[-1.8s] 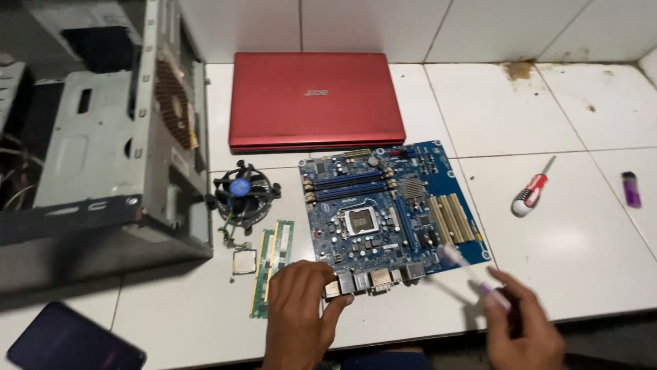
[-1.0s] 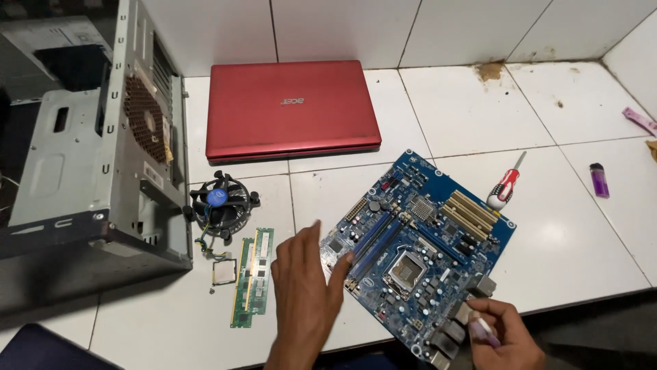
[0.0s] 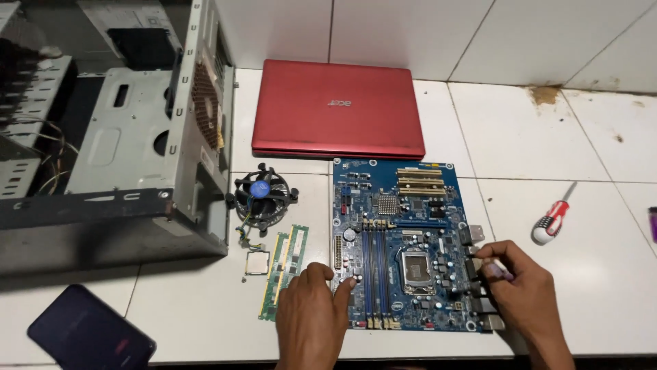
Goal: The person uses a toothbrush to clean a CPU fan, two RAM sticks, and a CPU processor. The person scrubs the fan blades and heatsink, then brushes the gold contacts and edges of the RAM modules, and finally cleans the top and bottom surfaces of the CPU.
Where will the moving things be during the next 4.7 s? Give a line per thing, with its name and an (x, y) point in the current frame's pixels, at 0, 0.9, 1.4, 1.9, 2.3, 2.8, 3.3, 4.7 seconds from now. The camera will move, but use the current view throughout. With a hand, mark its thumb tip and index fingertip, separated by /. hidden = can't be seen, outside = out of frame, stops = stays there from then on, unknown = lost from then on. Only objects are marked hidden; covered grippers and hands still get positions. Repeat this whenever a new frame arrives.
purple and white toothbrush: (500, 269) (465, 354) (461, 358) (537, 315) (517, 357) (479, 365) outside outside
black CPU fan with heatsink: (262, 196) (307, 212) (364, 265) (417, 292) (400, 302) (368, 277) (374, 286) (366, 284)
left hand: (351, 280)/(331, 279) (339, 241)/(280, 173) (375, 301)/(377, 232) (354, 280)/(359, 219) (339, 258)/(380, 260) (316, 254)/(342, 252) (316, 262)/(340, 258) (309, 262)/(331, 262)
right hand: (492, 271)/(478, 262) (436, 342)/(436, 304) (428, 344)/(434, 302) (456, 277)/(424, 267) (460, 296)/(453, 263) (425, 339)/(417, 298) (415, 340)/(418, 288) (432, 333)/(412, 357)

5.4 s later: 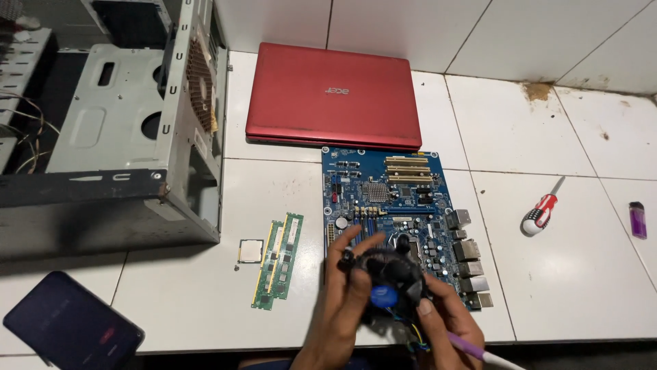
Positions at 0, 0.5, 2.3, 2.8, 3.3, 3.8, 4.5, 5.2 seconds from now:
purple and white toothbrush: (483, 355) (462, 286) (434, 286) (441, 282) (495, 289) (438, 305) (418, 289) (418, 288)
black CPU fan with heatsink: (386, 285) (363, 262) (387, 258) (376, 250) (428, 298) (369, 255) (369, 251) (363, 251)
left hand: (360, 271)/(361, 227) (356, 285)/(357, 241) (361, 271)/(383, 235) (358, 271)/(374, 230) (409, 302)/(414, 259) (364, 272)/(360, 229) (359, 265)/(357, 226) (363, 261)/(357, 224)
right hand: (422, 304)/(418, 276) (444, 312)/(449, 276) (447, 330)/(439, 297) (456, 312)/(453, 285) (444, 319)/(449, 283) (449, 348)/(448, 300) (426, 339)/(425, 297) (432, 334)/(425, 291)

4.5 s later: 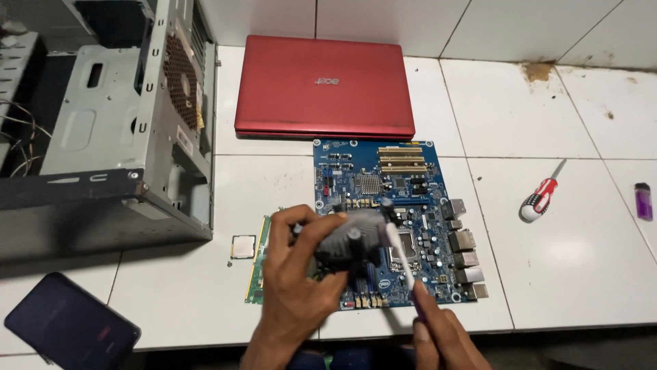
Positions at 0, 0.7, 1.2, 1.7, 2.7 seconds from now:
left hand: (345, 256)/(340, 217) (349, 253)/(340, 215) (342, 259)/(346, 217) (356, 263)/(351, 228) (343, 263)/(337, 231)
right hand: (418, 329)/(416, 287) (422, 324)/(415, 282) (410, 348)/(411, 294) (406, 339)/(404, 296) unknown

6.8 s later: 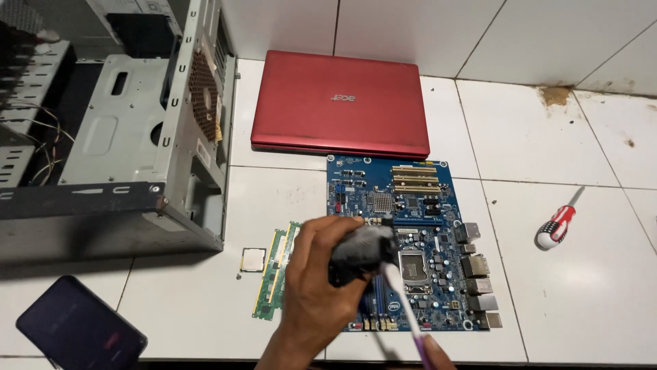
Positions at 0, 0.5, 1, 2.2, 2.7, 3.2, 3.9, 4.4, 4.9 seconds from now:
purple and white toothbrush: hidden (411, 308) (407, 313) (487, 282) (469, 341) outside outside (376, 367) (374, 365)
black CPU fan with heatsink: (362, 255) (366, 256) (366, 263) (425, 314) (339, 275) stops
left hand: (366, 264)/(357, 223) (347, 275)/(355, 235) (370, 266)/(370, 234) (397, 368)/(401, 253) (283, 259)/(359, 232) (289, 270)/(351, 225) (293, 273)/(353, 227) stops

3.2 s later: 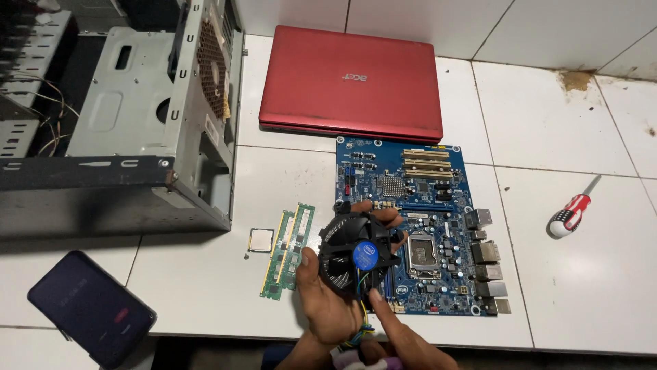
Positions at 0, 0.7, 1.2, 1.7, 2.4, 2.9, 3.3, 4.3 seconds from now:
purple and white toothbrush: (368, 363) (423, 356) (385, 351) (386, 348) (456, 331) (462, 284) (482, 277) (491, 274)
black CPU fan with heatsink: (358, 255) (359, 257) (360, 257) (359, 257) (357, 256) (371, 273) (408, 278) (380, 167)
left hand: (307, 250)/(370, 208) (311, 253)/(371, 209) (315, 255)/(372, 210) (315, 254)/(371, 210) (311, 251)/(371, 210) (320, 238)/(395, 234) (370, 246)/(390, 230) (383, 172)/(393, 154)
right hand: (378, 300)/(356, 321) (408, 343)/(403, 285) (396, 328)/(398, 280) (372, 347)/(400, 276) (419, 333)/(408, 341) (418, 319)/(436, 280) (444, 310)/(452, 274) (484, 296)/(478, 279)

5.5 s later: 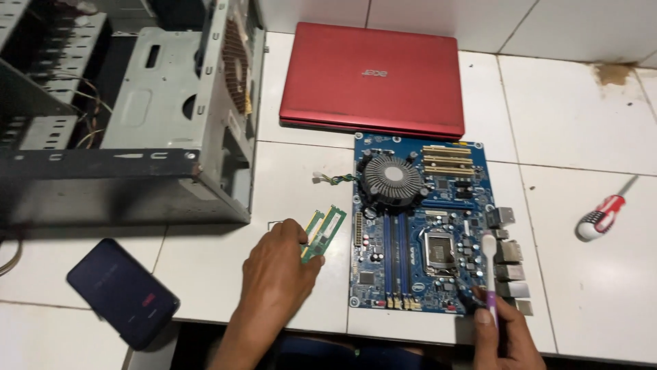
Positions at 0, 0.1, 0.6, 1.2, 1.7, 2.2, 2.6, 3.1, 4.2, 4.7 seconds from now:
purple and white toothbrush: (491, 288) (492, 290) (486, 289) (487, 288) (420, 149) (490, 164) (416, 258) (398, 286) (461, 260) (461, 292)
black CPU fan with heatsink: (391, 180) (391, 180) (391, 180) (391, 180) (397, 176) (457, 167) stops
green RAM stick: (321, 238) (321, 238) (312, 240) (307, 237) (290, 238) (312, 233) (356, 233) (393, 242) (410, 243) (403, 245)
green RAM stick: (310, 228) (310, 228) (310, 228) (304, 234) (280, 243) stops
left hand: (319, 260)/(302, 244) (315, 259)/(302, 247) (303, 260)/(292, 241) (295, 256)/(290, 251) (284, 249)/(279, 250) (298, 239)/(307, 230) (340, 249)/(358, 237) (371, 261)/(389, 249) (390, 274)/(394, 238) (378, 269)/(383, 225)
right hand: (482, 309)/(480, 292) (485, 312)/(482, 293) (479, 312)/(477, 292) (469, 298)/(470, 292) (408, 207)/(413, 150) (462, 204)/(486, 151) (435, 288)/(428, 252) (430, 334)/(416, 289) (465, 298)/(463, 259) (469, 314)/(455, 276)

